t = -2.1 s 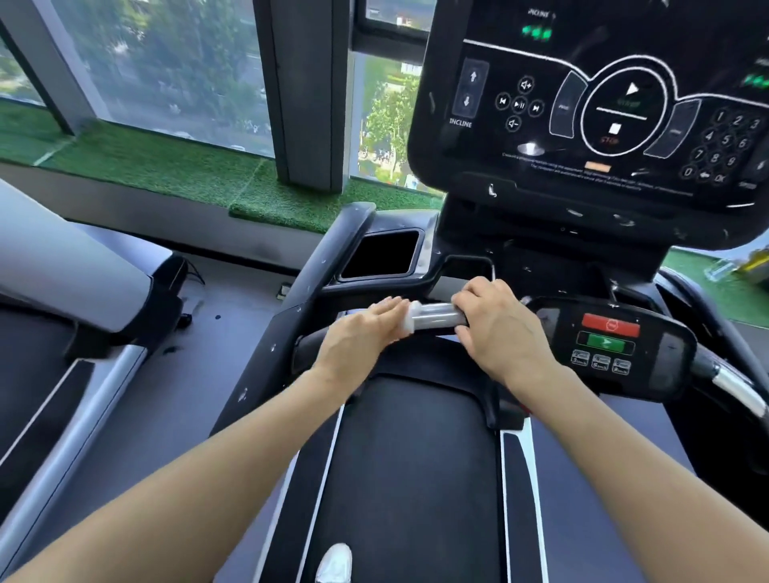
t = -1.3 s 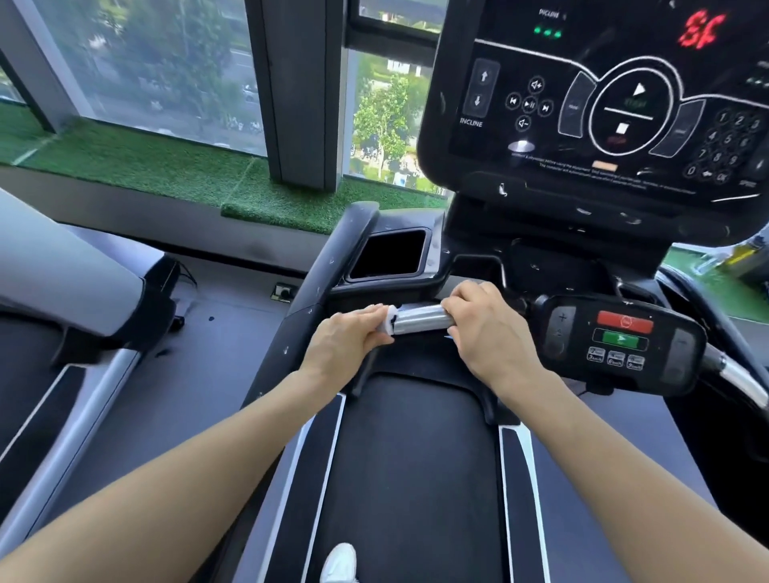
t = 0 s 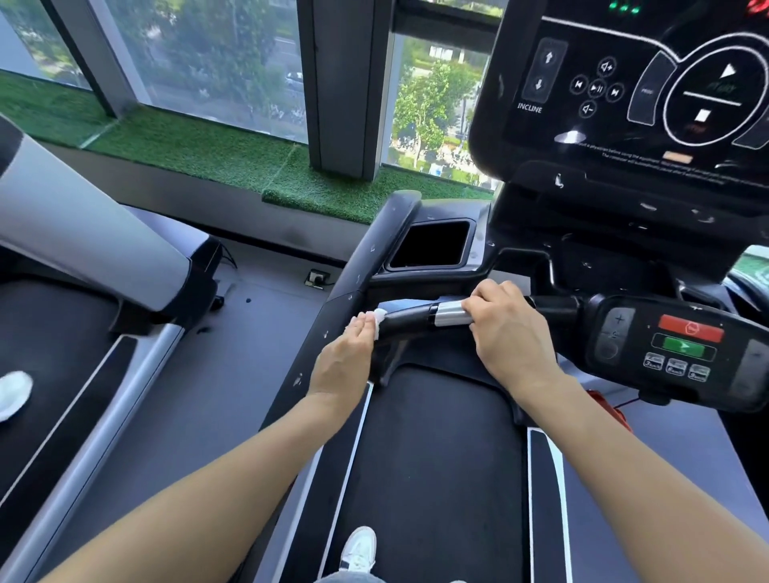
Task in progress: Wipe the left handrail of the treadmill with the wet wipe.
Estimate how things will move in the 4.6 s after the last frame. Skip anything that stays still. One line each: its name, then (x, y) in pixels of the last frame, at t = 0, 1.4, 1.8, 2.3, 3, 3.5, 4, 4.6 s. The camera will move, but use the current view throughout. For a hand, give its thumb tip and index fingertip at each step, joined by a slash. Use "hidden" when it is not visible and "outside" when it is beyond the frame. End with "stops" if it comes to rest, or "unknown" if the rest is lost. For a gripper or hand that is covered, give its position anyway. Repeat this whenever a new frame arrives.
white wet wipe: (377, 321) (377, 323) (380, 311) (379, 315) (415, 362) (420, 325) (362, 337) (354, 321)
left hand: (349, 338)/(368, 294) (356, 340)/(373, 300) (358, 321)/(375, 312) (352, 329)/(375, 315) (417, 378)/(429, 371) (330, 375)/(335, 347) (319, 381)/(327, 352) (321, 381)/(329, 354)
right hand: (479, 316)/(476, 317) (492, 335)/(484, 329) (496, 335)/(482, 329) (493, 324)/(478, 320) (415, 371)/(416, 369) (432, 333)/(425, 317) (368, 345)/(365, 326) (353, 330)/(357, 323)

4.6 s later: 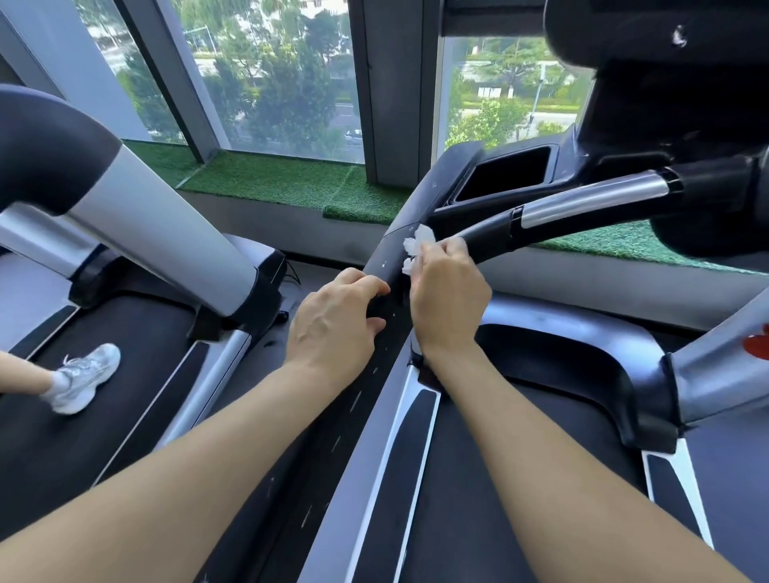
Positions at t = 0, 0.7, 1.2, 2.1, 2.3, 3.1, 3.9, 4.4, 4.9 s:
white wet wipe: (417, 246) (405, 289) (472, 252) (406, 303) (413, 297) (403, 284) (431, 293) (578, 236) (703, 210)
left hand: (380, 312)/(388, 279) (382, 313)/(389, 282) (380, 313)/(387, 283) (382, 312)/(389, 283) (381, 312)/(389, 282) (381, 310)/(393, 290) (379, 308)/(392, 289) (410, 297)/(417, 280) (532, 258)/(547, 223)
right hand: (417, 258)/(421, 251) (403, 298)/(402, 301) (481, 268)/(479, 252) (420, 306)/(410, 303) (422, 303)/(413, 302) (401, 283)/(398, 295) (430, 299)/(436, 290) (568, 241)/(590, 234) (691, 231)/(686, 219)

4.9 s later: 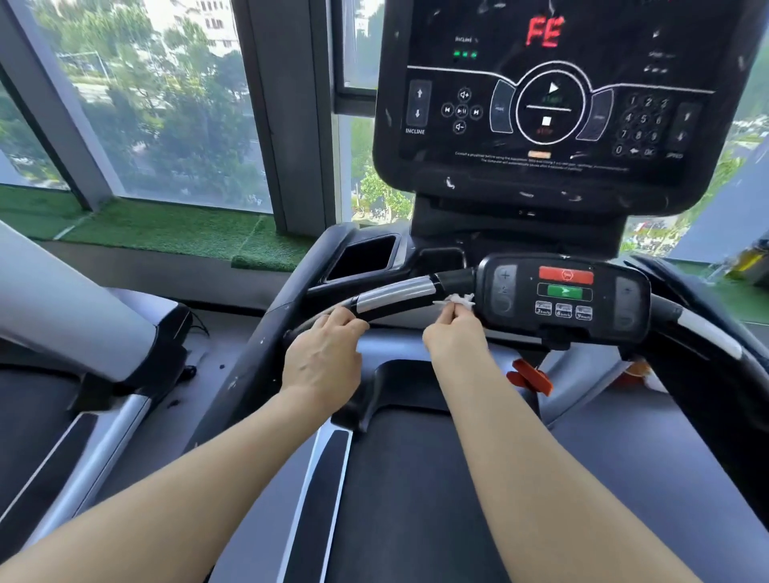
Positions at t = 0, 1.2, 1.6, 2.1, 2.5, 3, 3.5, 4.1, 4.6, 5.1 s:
white wet wipe: (458, 301) (343, 301) (308, 323) (284, 379) (279, 377) (285, 383) (276, 372) (278, 358) (285, 386) (294, 378)
left hand: (356, 339)/(368, 312) (276, 368)/(281, 338) (238, 388)/(246, 359) (235, 397)/(239, 371) stops
right hand: (452, 314)/(452, 305) (349, 306)/(349, 312) (317, 342)/(315, 338) (290, 373)/(289, 370) (286, 364)/(285, 372) (290, 379)/(281, 388) (279, 372)/(274, 377) (283, 357)/(276, 366) (292, 388)/(289, 389) (300, 376)/(294, 378)

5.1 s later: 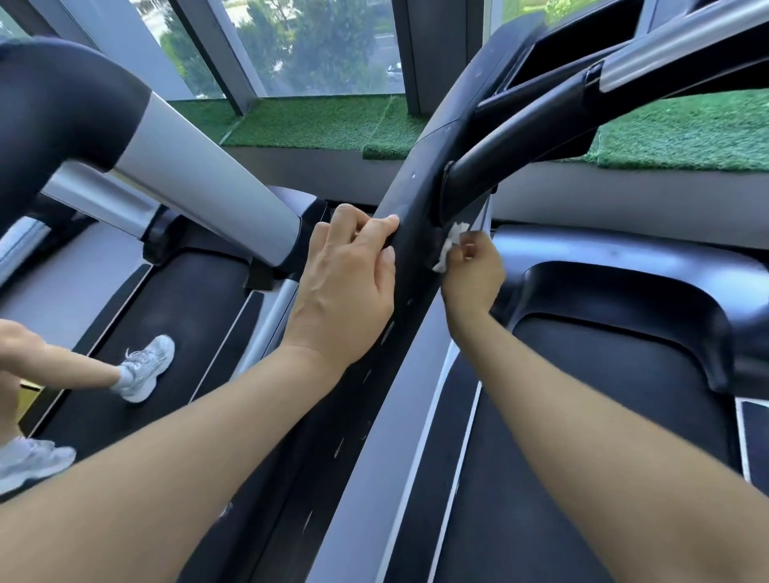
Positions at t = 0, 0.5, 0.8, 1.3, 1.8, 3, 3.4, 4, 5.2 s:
white wet wipe: (451, 244) (454, 260) (438, 291) (443, 272) (438, 267) (439, 259) (347, 401) (392, 297) (355, 342)
left hand: (385, 245)/(390, 212) (385, 245)/(391, 214) (385, 246)/(391, 213) (384, 248)/(390, 215) (384, 247)/(390, 214) (387, 240)/(393, 211) (340, 317)/(355, 287) (335, 347)/(347, 307) (330, 345)/(347, 307)
right hand: (460, 242)/(452, 244) (465, 264)/(458, 256) (453, 298)/(442, 292) (456, 277)/(448, 265) (451, 268)/(439, 259) (452, 263)/(440, 260) (358, 398)/(344, 408) (399, 303)/(392, 313) (373, 344)/(359, 359)

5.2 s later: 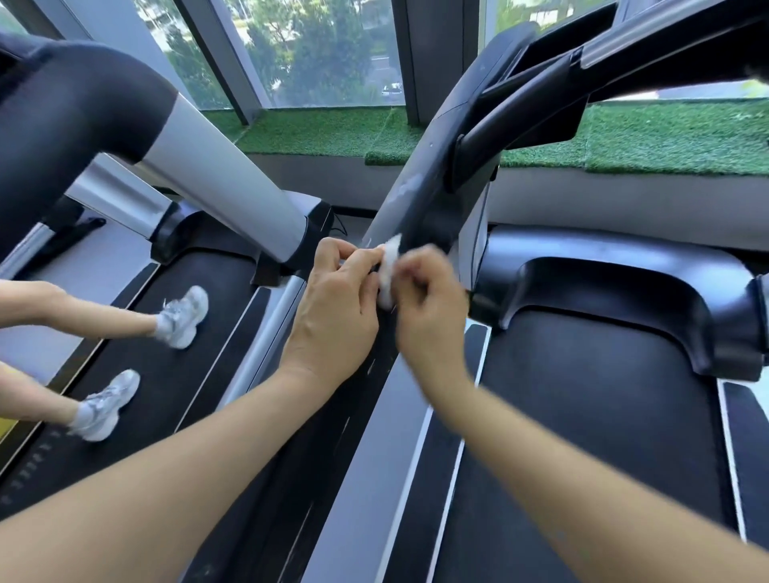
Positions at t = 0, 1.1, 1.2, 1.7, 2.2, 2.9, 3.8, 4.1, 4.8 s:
white wet wipe: (388, 269) (396, 301) (379, 335) (375, 342) (394, 311) (384, 340) (434, 263) (405, 326) (439, 271)
right hand: (401, 274)/(393, 279) (409, 308)/(399, 313) (397, 340)/(387, 351) (387, 343)/(372, 353) (405, 314)/(393, 312) (395, 334)/(380, 344) (446, 269)/(436, 267) (421, 329)/(407, 330) (451, 282)/(439, 281)

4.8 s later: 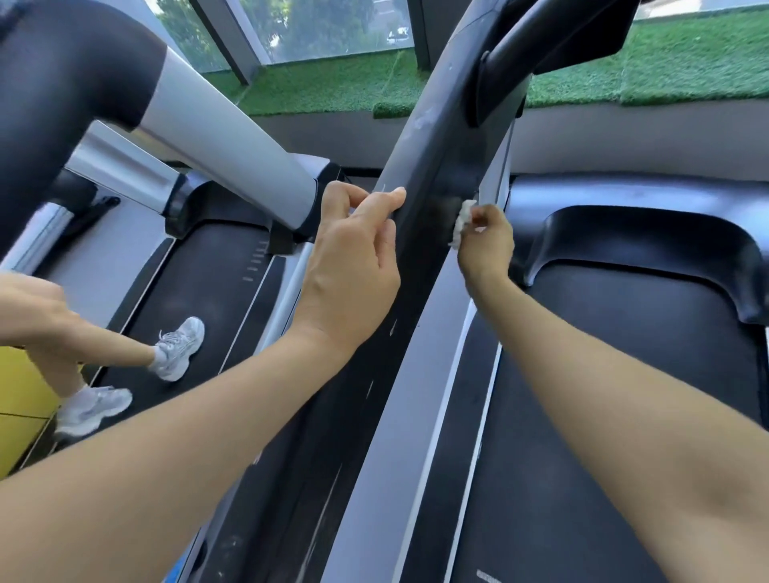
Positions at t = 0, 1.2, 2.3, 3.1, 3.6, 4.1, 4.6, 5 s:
white wet wipe: (463, 221) (420, 291) (421, 284) (345, 432) (348, 436) (357, 435) (347, 419) (398, 273)
left hand: (385, 216)/(398, 182) (330, 336)/(340, 287) stops
right hand: (477, 233)/(463, 232) (429, 292)/(423, 292) (434, 285)/(424, 287) (366, 427)/(348, 444) (371, 433)/(347, 456) (379, 423)/(356, 450) (367, 404)/(347, 436) (412, 276)/(395, 272)

